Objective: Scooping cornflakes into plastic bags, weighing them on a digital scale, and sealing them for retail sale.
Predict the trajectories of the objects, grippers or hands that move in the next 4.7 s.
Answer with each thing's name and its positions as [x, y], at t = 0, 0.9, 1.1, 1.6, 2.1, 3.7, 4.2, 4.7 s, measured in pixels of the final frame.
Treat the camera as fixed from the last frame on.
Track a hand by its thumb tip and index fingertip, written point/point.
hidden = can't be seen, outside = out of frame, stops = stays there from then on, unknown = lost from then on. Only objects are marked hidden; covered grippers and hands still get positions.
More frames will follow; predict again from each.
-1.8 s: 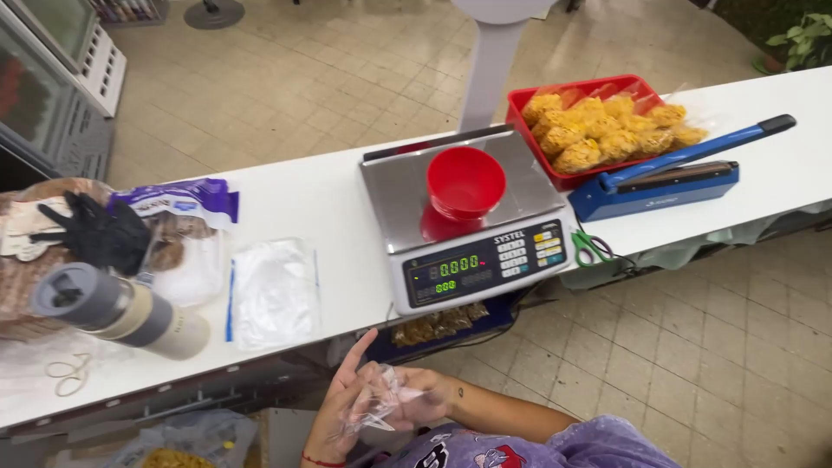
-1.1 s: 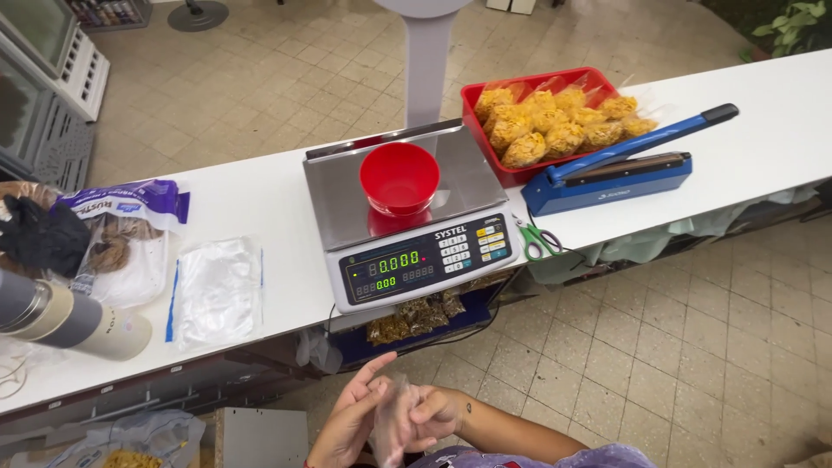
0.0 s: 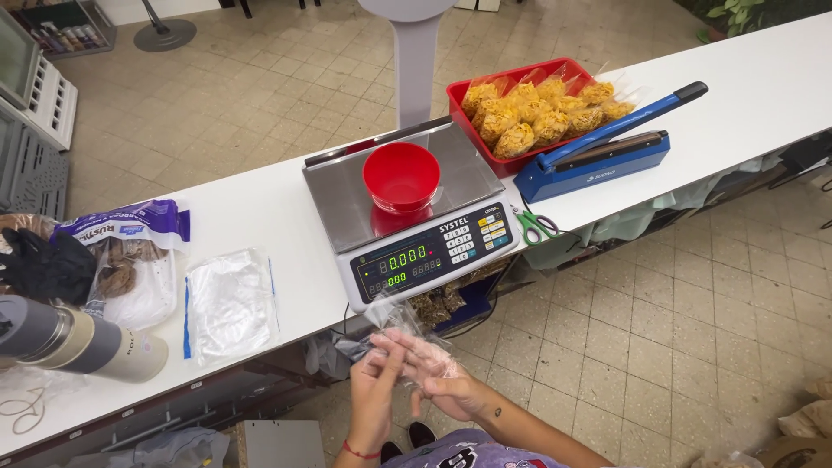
small clear plastic bag: [410, 338] [371, 370] [389, 398] [367, 456] outside outside outside outside
left hand: [402, 351]/[409, 366] [303, 381]/[329, 340] [386, 396]/[407, 356] outside outside outside outside outside
right hand: [420, 385]/[387, 331] [404, 375]/[393, 374] [400, 403]/[390, 403] [377, 454]/[387, 445] outside outside outside outside

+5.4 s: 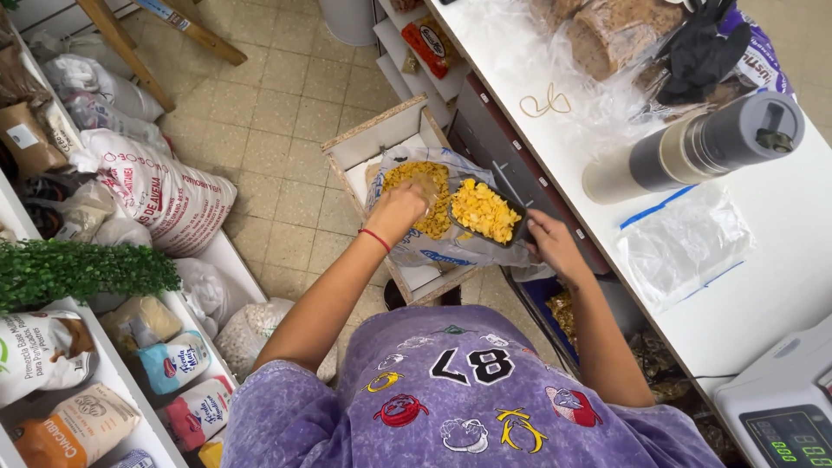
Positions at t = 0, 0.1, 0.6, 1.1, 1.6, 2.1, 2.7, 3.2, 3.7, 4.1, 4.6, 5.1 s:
small clear plastic bag: [422, 198] [424, 201] [433, 203] [433, 208] [434, 213] [437, 215] [417, 222] [410, 216] [412, 189] [414, 177] [419, 177] [426, 195]
black plastic scoop: [489, 213] [490, 214] [491, 215] [485, 214] [479, 215] [458, 209] [426, 205] [414, 190] [442, 228] [440, 226] [445, 228] [485, 208]
left hand: [412, 203]/[418, 208] [416, 209]/[423, 214] [421, 217]/[439, 214] [421, 216]/[437, 225] [426, 212]/[424, 218] [421, 220]/[427, 222] [421, 261]/[425, 262] [426, 254]/[426, 256] [414, 216]/[420, 209] [414, 203]/[420, 198] [411, 192]/[418, 190] [408, 216]/[418, 215]
right hand: [531, 224]/[516, 217] [535, 219]/[519, 215] [536, 220]/[519, 217] [532, 212]/[517, 207] [525, 210]/[512, 203] [483, 200]/[486, 188] [459, 208]/[442, 192] [428, 200]/[411, 193] [451, 241]/[443, 232] [447, 227]/[433, 217] [473, 231]/[461, 217] [526, 218]/[512, 196]

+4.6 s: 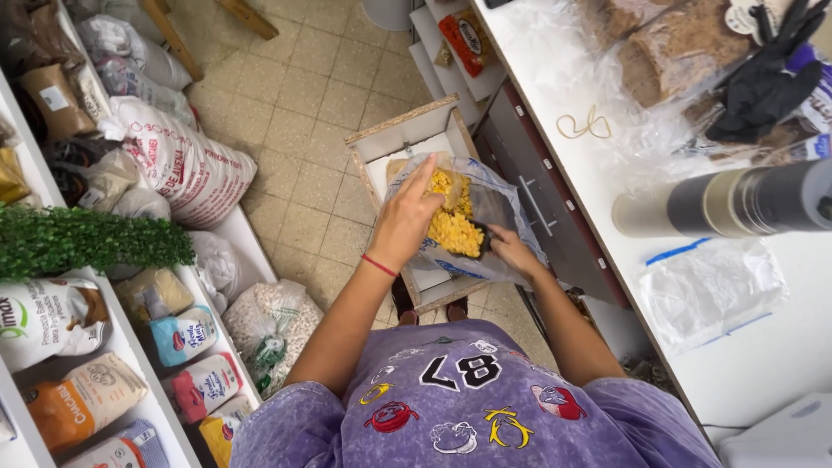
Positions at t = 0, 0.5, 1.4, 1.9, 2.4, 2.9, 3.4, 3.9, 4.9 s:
small clear plastic bag: [442, 190] [447, 207] [462, 221] [461, 223] [455, 224] [461, 230] [467, 229] [461, 242] [455, 215]
black plastic scoop: [462, 235] [506, 227] [502, 205] [493, 189] [475, 191] [554, 182] [559, 206] [493, 222] [515, 284]
left hand: [432, 205]/[440, 203] [426, 227]/[437, 227] [455, 243]/[462, 242] [454, 244]/[460, 244] [446, 245]/[449, 248] [473, 267]/[444, 191] [476, 264]/[462, 200] [462, 271]/[460, 206] [492, 263]/[487, 214]
right hand: [490, 242]/[479, 225] [549, 243]/[536, 217] [532, 208]/[538, 183] [477, 219]/[483, 229] [470, 227]/[471, 224] [488, 225]/[495, 229] [501, 222]/[507, 234] [496, 238]/[506, 234] [489, 258]/[513, 266]

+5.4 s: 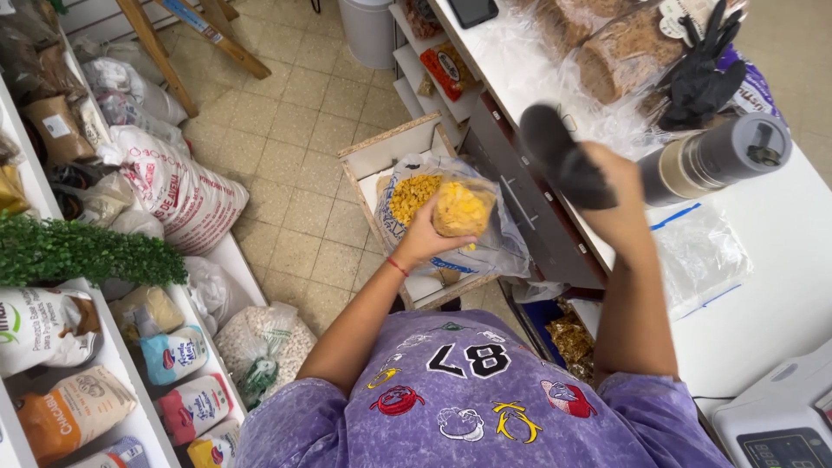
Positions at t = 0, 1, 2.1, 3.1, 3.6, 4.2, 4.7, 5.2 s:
small clear plastic bag: [462, 211] [392, 241] [395, 203] [430, 215] [426, 221] [495, 205] outside outside
black plastic scoop: [566, 159] [411, 202] [445, 206] [472, 194] [510, 192] [566, 296] [669, 462] outside
left hand: [472, 244]/[457, 195] [406, 260]/[379, 228] [405, 226]/[381, 189] [431, 249]/[427, 198] [424, 255]/[425, 201] [495, 253]/[490, 184] [780, 416]/outside outside
right hand: [551, 188]/[563, 175] [430, 207]/[410, 193] [472, 219]/[466, 202] [506, 175]/[510, 160] [555, 169]/[540, 160] [610, 307]/[599, 286] outside outside

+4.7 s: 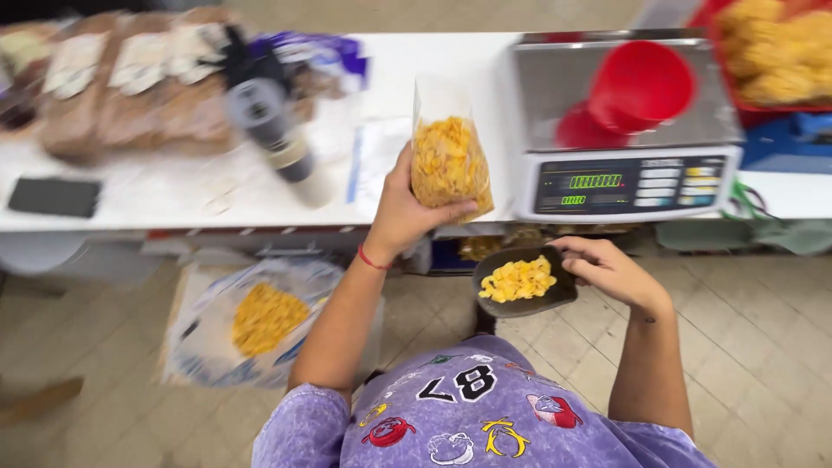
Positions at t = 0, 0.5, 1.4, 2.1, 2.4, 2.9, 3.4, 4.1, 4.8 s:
small clear plastic bag: [449, 159] [696, 0] [695, 76] [720, 58] [720, 58] [686, 85] [688, 79] [751, 20] [367, 310]
black plastic scoop: [524, 281] [640, 237] [660, 209] [729, 192] [721, 199] [722, 173] [711, 171] [706, 169] [484, 220]
left hand: [476, 210]/[438, 137] [704, 59]/outside [674, 118]/[706, 7] [654, 116]/[626, 22] [674, 130]/[660, 34] [683, 131]/[691, 28] [691, 113]/[687, 27] outside [302, 335]/[327, 316]
right hand: [568, 262]/[551, 253] [692, 218]/[665, 207] [708, 189]/[678, 180] [791, 183]/[767, 171] [781, 190]/[756, 179] [783, 164]/[755, 148] [772, 166]/[747, 149] [765, 164]/[740, 147] [529, 200]/[503, 186]

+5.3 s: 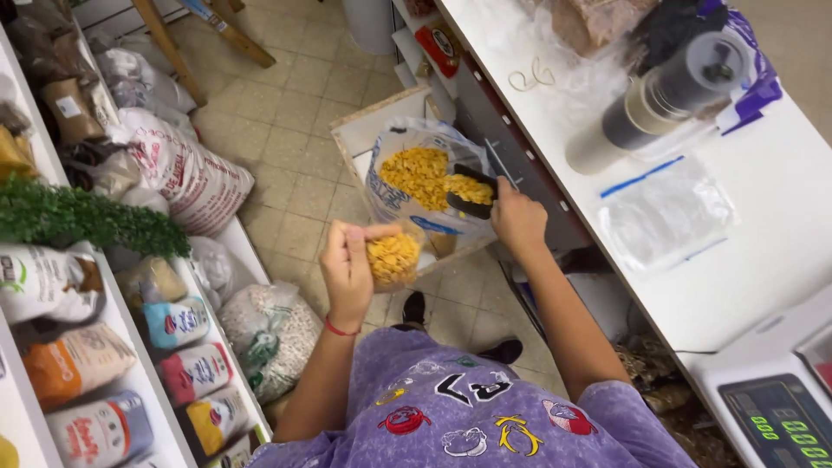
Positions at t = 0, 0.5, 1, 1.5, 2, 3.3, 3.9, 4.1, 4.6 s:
small clear plastic bag: [393, 256] [417, 205] [464, 210] [461, 234] [459, 230] [467, 213] [513, 193] [594, 247] outside
black plastic scoop: [472, 191] [538, 191] [521, 184] [489, 168] [486, 163] [514, 168] [621, 207] [687, 289] outside
left hand: [357, 222]/[374, 237] [378, 167]/[399, 186] [432, 175]/[444, 189] [428, 202]/[434, 206] [428, 197]/[434, 203] [448, 184]/[453, 190] [477, 163]/[487, 177] [571, 195]/[576, 212] outside
right hand: [499, 205]/[503, 181] [493, 223]/[505, 207] [476, 205]/[485, 191] [462, 200]/[479, 208] [444, 188]/[462, 203] [474, 189]/[488, 188] [561, 216]/[565, 196] [606, 277]/[618, 257] outside

